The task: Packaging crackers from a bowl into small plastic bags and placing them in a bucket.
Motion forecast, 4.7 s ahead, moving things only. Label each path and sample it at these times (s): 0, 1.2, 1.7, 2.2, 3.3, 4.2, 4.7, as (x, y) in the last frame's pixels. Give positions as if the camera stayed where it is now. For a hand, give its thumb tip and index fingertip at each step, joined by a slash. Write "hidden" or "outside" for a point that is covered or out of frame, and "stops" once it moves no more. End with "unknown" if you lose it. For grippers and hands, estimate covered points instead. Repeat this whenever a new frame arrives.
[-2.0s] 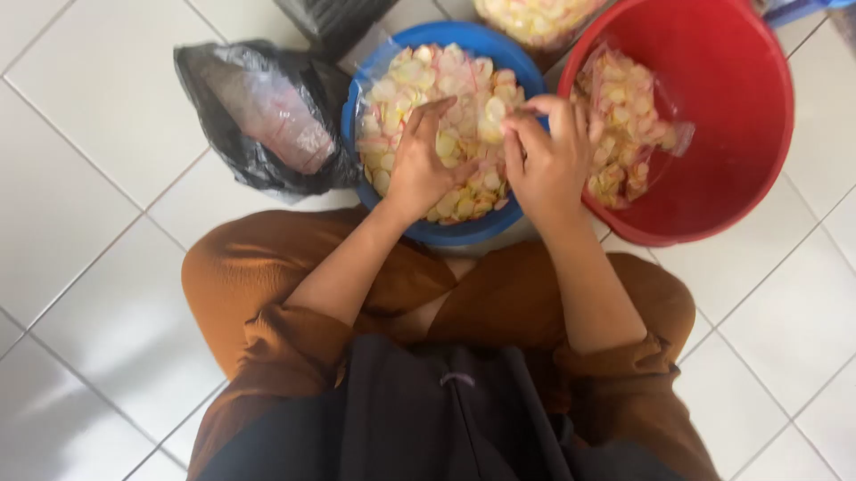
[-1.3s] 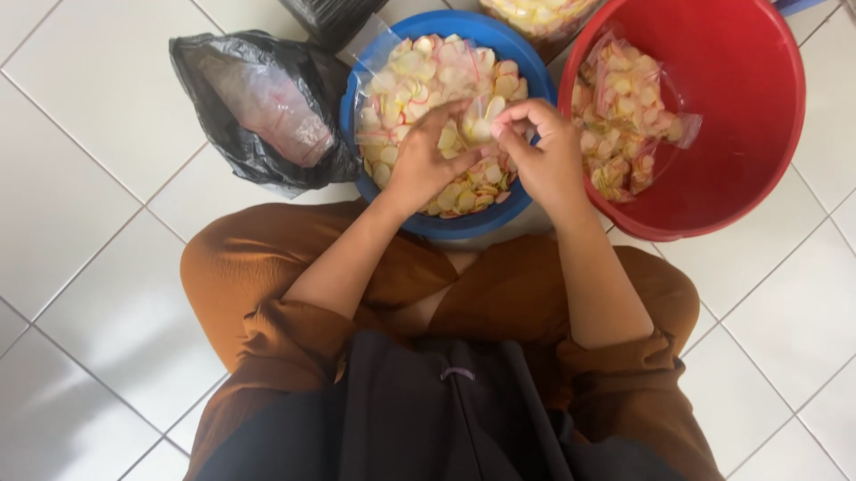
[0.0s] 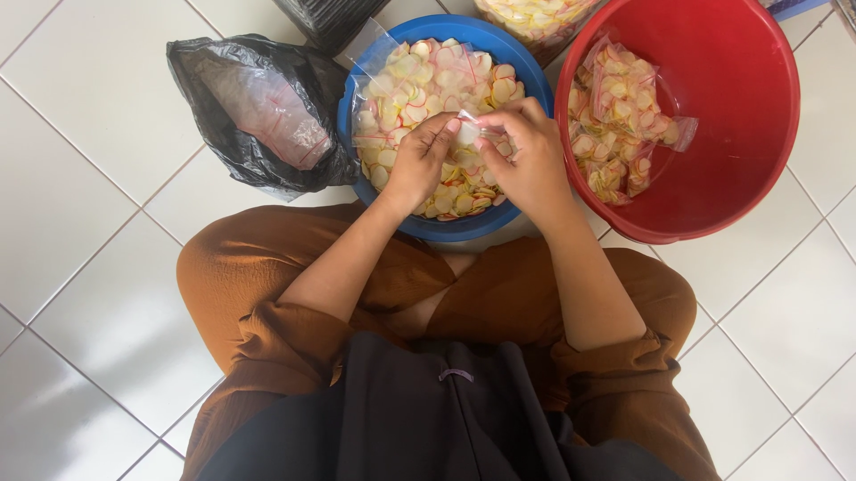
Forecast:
left hand: (453, 123)/(472, 123) (476, 153)/(455, 123) (481, 163)/(469, 122) (479, 159)/(465, 118) (472, 159)/(460, 117) (451, 121)/(457, 127) (458, 111)/(457, 115)
right hand: (481, 139)/(478, 123) (499, 126)/(503, 121) (496, 125)/(495, 119) (491, 157)/(500, 142) (473, 139)/(475, 129) (478, 133)/(481, 128) (492, 122)/(500, 114)

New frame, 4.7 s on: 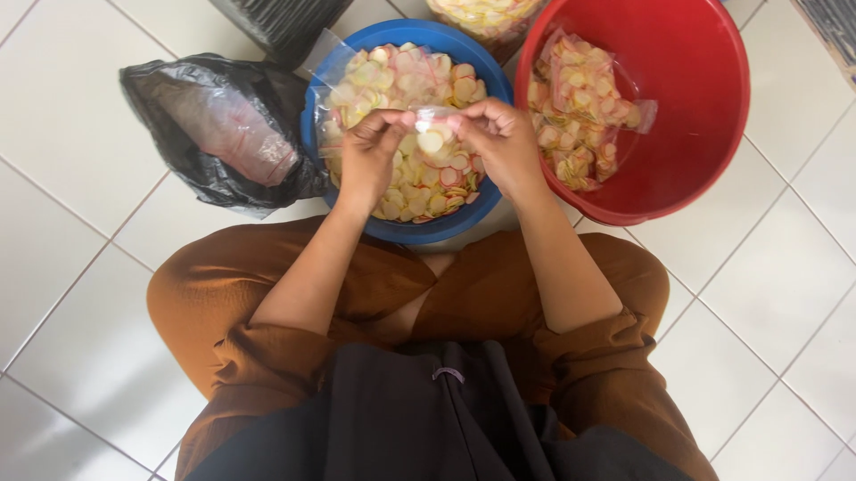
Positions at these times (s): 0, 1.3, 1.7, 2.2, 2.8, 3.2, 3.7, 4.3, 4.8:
small clear plastic bag: (433, 138) (575, 65) stops
small clear plastic bag: hidden (402, 128) (418, 139) (427, 140) (426, 140) (436, 171) (412, 184) (326, 115) (277, 103)
left hand: (414, 115)/(414, 119) (377, 113)/(386, 110) (411, 132)/(410, 115) (435, 168)/(409, 109) (443, 160)/(415, 116) (430, 140)/(437, 139) (430, 151)/(445, 166) (306, 83)/(335, 73) (244, 74)/(276, 53)
right hand: (450, 123)/(457, 115) (422, 173)/(405, 173) (447, 138)/(427, 140) (438, 136)/(441, 127) (443, 117)/(440, 117) (443, 133)/(433, 127) (434, 165)/(443, 165) (381, 198)/(371, 181) (379, 199)/(365, 194)

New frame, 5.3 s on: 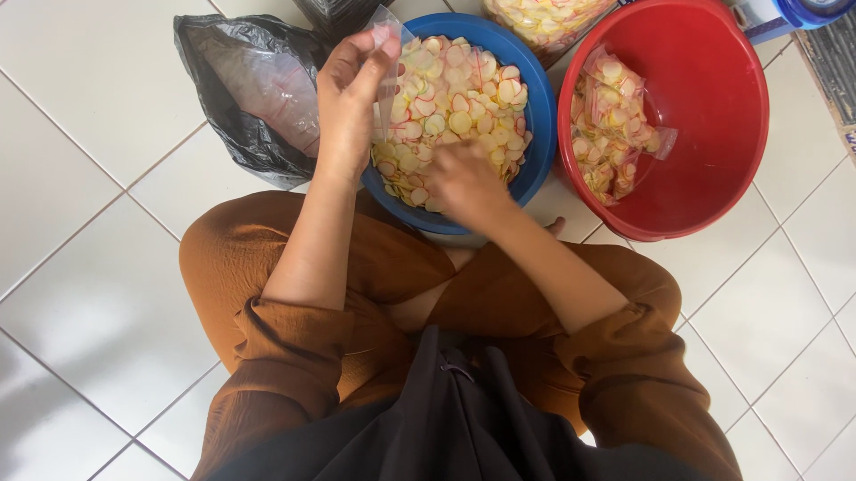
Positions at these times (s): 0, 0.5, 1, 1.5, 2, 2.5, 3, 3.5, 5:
small clear plastic bag: (385, 77) (404, 91) (455, 136) (467, 142) stops
handful of round crackers: hidden hidden hidden (495, 132) (517, 127) (512, 128) (507, 128) (505, 130) (506, 136)
left hand: (390, 45)/(391, 35) (416, 62)/(407, 57) (469, 152)/(454, 117) (475, 157)/(469, 124) (475, 162)/(473, 121) stops
right hand: (430, 185)/(432, 181) (472, 171)/(452, 158) (508, 151)/(514, 124) (489, 139)/(497, 132) (510, 129)/(504, 120) (499, 147)/(504, 133) (512, 134)/(511, 111) (512, 144)/(495, 116) (501, 144)/(501, 132)

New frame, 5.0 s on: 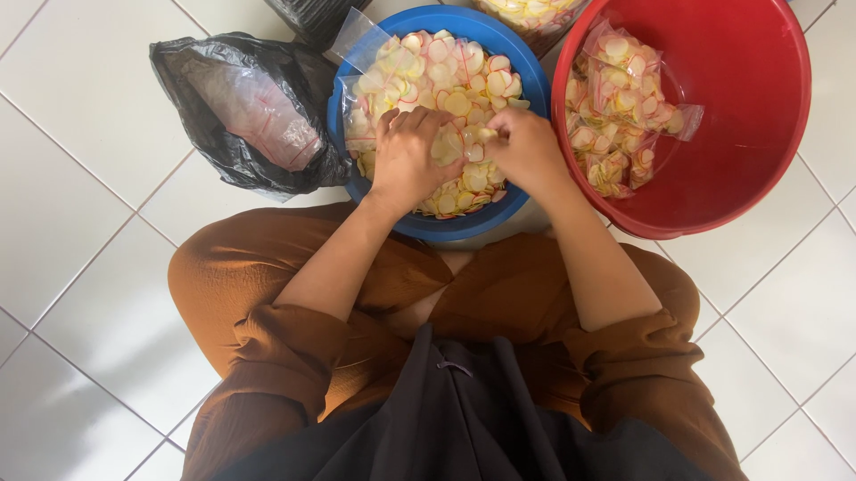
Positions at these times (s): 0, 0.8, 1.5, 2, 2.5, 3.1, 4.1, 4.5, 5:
small clear plastic bag: (448, 144) (450, 147) (451, 147) (451, 147) (450, 145) (439, 127) (448, 142) stops
left hand: (459, 163)/(450, 121) (460, 168)/(452, 125) (461, 167)/(451, 125) (461, 168)/(452, 125) (461, 167)/(452, 124) (429, 101)/(429, 88) (460, 162)/(450, 122) stops
right hand: (486, 144)/(486, 131) (483, 138)/(481, 124) (477, 136)/(480, 128) (477, 139)/(458, 126) (486, 128)/(473, 112) (463, 182)/(467, 143) (479, 139)/(480, 116) (479, 140)/(475, 129) (480, 147)/(473, 141)

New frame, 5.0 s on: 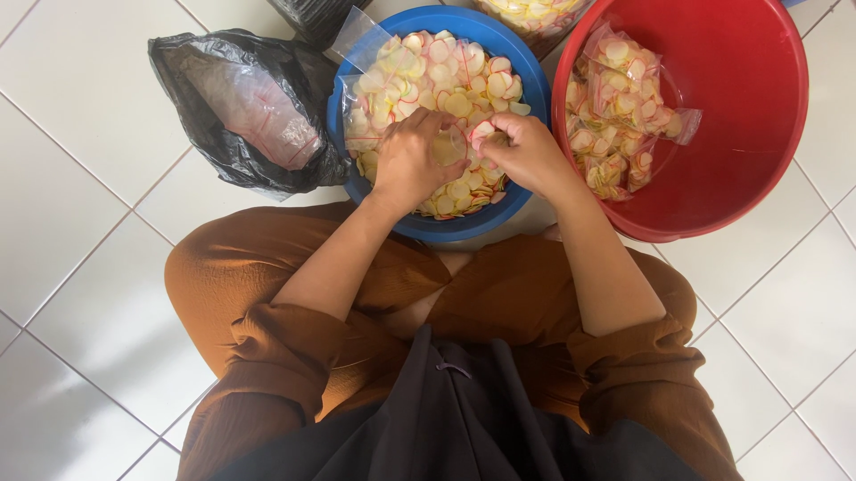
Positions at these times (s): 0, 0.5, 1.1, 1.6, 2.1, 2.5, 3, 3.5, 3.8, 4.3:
small clear plastic bag: (451, 144) (454, 145) (454, 141) (452, 140) (453, 139) (449, 142) (438, 114) (456, 144) (454, 140) (449, 139)
handful of round crackers: (483, 134) (490, 131) (486, 117) (485, 113) (480, 118) (465, 128) hidden hidden hidden hidden
left hand: (460, 169)/(453, 125) (461, 169)/(454, 127) (462, 169)/(454, 126) (466, 158)/(451, 119) (466, 163)/(453, 122) (468, 158)/(452, 122) (442, 103)/(432, 80) (429, 127)/(428, 117) stops
right hand: (481, 148)/(474, 142) (480, 135)/(474, 125) (487, 122)/(479, 96) (489, 110)/(480, 100) (481, 115)/(474, 98) (491, 129)/(474, 118) (477, 165)/(498, 121) (498, 169)/(501, 142) (477, 167)/(476, 164) (469, 159)/(470, 150)

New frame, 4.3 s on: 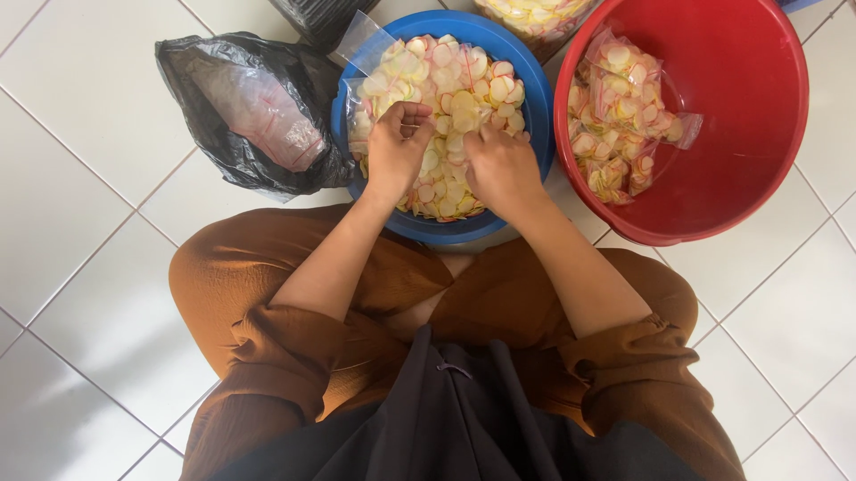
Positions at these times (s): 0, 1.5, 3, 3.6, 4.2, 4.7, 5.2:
small clear plastic bag: (452, 142) (440, 142) (462, 145) (455, 142) (458, 143) (457, 142) (471, 125)
left hand: (427, 125)/(428, 114) (445, 116)/(455, 113) (468, 170)/(465, 120) (465, 162)/(455, 111) (467, 167)/(459, 114) (468, 165)/(460, 112) (481, 159)/(440, 80)
right hand: (471, 161)/(473, 152) (462, 180)/(472, 154) (488, 133)/(478, 124) (468, 171)/(476, 156) (481, 139)/(483, 124) (476, 143)/(471, 133) (499, 113)/(506, 118)

